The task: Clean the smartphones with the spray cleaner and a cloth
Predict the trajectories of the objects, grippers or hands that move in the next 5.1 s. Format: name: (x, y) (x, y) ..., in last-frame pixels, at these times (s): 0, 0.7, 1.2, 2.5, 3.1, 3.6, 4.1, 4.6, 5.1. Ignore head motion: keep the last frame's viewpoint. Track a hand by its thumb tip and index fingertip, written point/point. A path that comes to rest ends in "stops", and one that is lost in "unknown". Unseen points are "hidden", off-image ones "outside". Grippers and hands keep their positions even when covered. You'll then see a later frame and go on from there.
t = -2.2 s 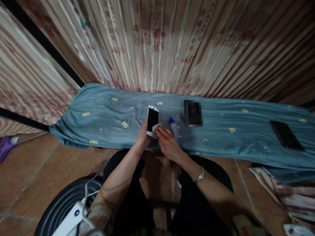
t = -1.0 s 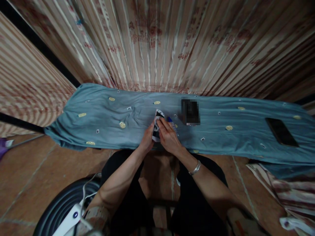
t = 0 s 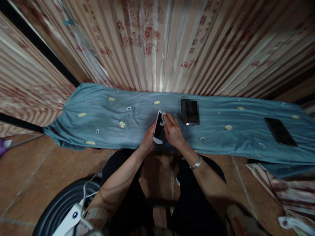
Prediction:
white smartphone: (159, 128) (158, 126) (157, 124) (151, 120) (153, 120) (156, 120) (160, 123) (161, 128) (160, 128)
small grey cleaning cloth: (163, 119) (163, 119) (162, 122) (156, 133) (152, 134) (152, 132) (157, 125) (161, 119) (162, 119)
right hand: (165, 125)/(162, 115) (166, 125)/(163, 116) (165, 128)/(160, 120) (160, 138)/(153, 131) (157, 139)/(149, 130) (156, 139)/(148, 127) (160, 131)/(155, 120) (163, 126)/(159, 114) (163, 126)/(160, 115)

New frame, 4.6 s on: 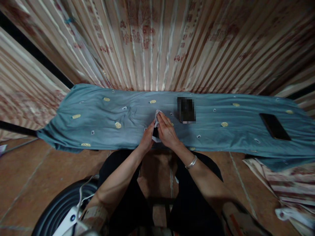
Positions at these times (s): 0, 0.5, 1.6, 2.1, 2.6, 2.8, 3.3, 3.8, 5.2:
white smartphone: (157, 128) (156, 128) (151, 121) (149, 120) (151, 120) (152, 121) (154, 121) (152, 128) (146, 122)
small grey cleaning cloth: (157, 119) (158, 118) (149, 131) (146, 135) (146, 133) (147, 131) (150, 124) (151, 117) (151, 116)
left hand: (156, 123)/(158, 119) (154, 122)/(157, 118) (145, 120)/(150, 121) (143, 119)/(152, 120) (146, 120)/(152, 122) (147, 122)/(151, 121) (147, 121)/(154, 121) (150, 122)/(155, 119) (144, 117)/(148, 116)
right hand: (159, 126)/(155, 114) (159, 125)/(156, 114) (153, 137)/(146, 127) (150, 141)/(144, 132) (151, 140)/(144, 129) (151, 138)/(144, 127) (153, 130)/(148, 119) (153, 124)/(149, 113) (154, 121)/(149, 112)

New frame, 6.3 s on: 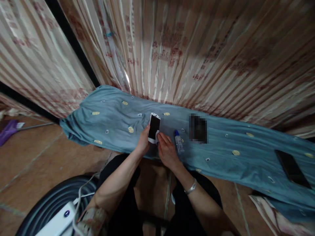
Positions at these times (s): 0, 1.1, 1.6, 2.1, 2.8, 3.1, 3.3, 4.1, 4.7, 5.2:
white smartphone: (154, 128) (156, 125) (159, 128) (161, 133) (164, 140) (164, 139) (164, 138) (164, 134) (161, 130) (159, 129)
small grey cleaning cloth: (157, 136) (153, 142) (155, 140) (160, 135) (166, 129) (166, 128) (167, 129) (168, 130) (164, 133) (162, 135)
left hand: (150, 124)/(154, 123) (149, 123)/(158, 125) (153, 124)/(160, 126) unknown
right hand: (160, 143)/(155, 134) (156, 148)/(150, 137) (158, 147)/(152, 133) (162, 141)/(158, 129) (167, 135)/(165, 124) (168, 135)/(166, 123) (168, 135)/(166, 124) (169, 136)/(167, 126) (166, 139)/(163, 129) (165, 143)/(161, 132)

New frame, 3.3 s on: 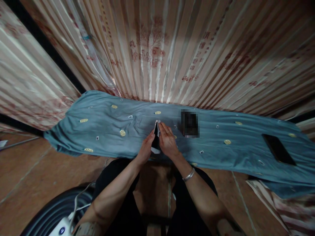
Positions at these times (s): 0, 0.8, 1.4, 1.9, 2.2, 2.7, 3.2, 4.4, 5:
white smartphone: (156, 138) (155, 134) (153, 130) (151, 129) (151, 129) (149, 127) (153, 128) (160, 139) (159, 140)
small grey cleaning cloth: (158, 128) (160, 129) (157, 132) (155, 135) (154, 138) (151, 143) (150, 143) (162, 130) (161, 130)
right hand: (161, 134)/(157, 123) (162, 135)/(159, 125) (159, 138)/(155, 129) (158, 142)/(153, 132) (157, 144)/(151, 134) (155, 148)/(148, 139) (154, 148)/(147, 137) (163, 136)/(160, 126) (162, 137)/(159, 125)

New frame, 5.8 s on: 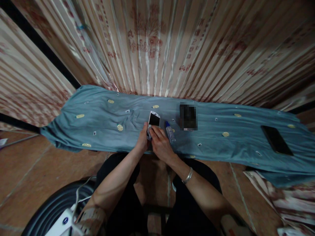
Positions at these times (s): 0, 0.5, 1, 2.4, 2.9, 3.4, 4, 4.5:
white smartphone: (154, 125) (152, 122) (153, 121) (196, 124) (196, 123) (195, 121) (194, 118) (194, 117)
small grey cleaning cloth: (149, 132) (147, 137) (155, 142) (199, 147) (200, 144) (198, 140) (197, 138) (197, 138)
left hand: (146, 123)/(153, 125) (144, 121)/(156, 125) (145, 117)/(155, 119) (184, 125)/(181, 121) (189, 135)/(185, 124) (191, 134)/(186, 123) (192, 131)/(187, 120) (192, 130)/(187, 119)
right hand: (154, 138)/(146, 128) (151, 142)/(143, 134) (158, 140)/(150, 135) (194, 134)/(190, 139) (196, 131)/(193, 136) (189, 134)/(192, 131) (191, 131)/(194, 122) (191, 129)/(196, 120)

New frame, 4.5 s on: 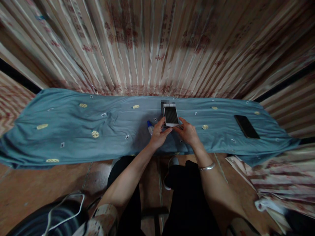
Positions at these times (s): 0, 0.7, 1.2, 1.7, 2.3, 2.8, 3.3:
small grey cleaning cloth: (179, 135) (149, 131) (136, 132) (140, 132) stops
left hand: (172, 128)/(168, 118) (141, 123)/(137, 117) (133, 128)/(128, 120) (133, 129)/(128, 121) (137, 129)/(133, 121) (137, 129)/(133, 123) (140, 129)/(137, 123)
right hand: (173, 127)/(177, 117) (151, 126)/(148, 118) (141, 128)/(137, 119) (160, 114)/(158, 108) (236, 132)/(256, 131) unknown

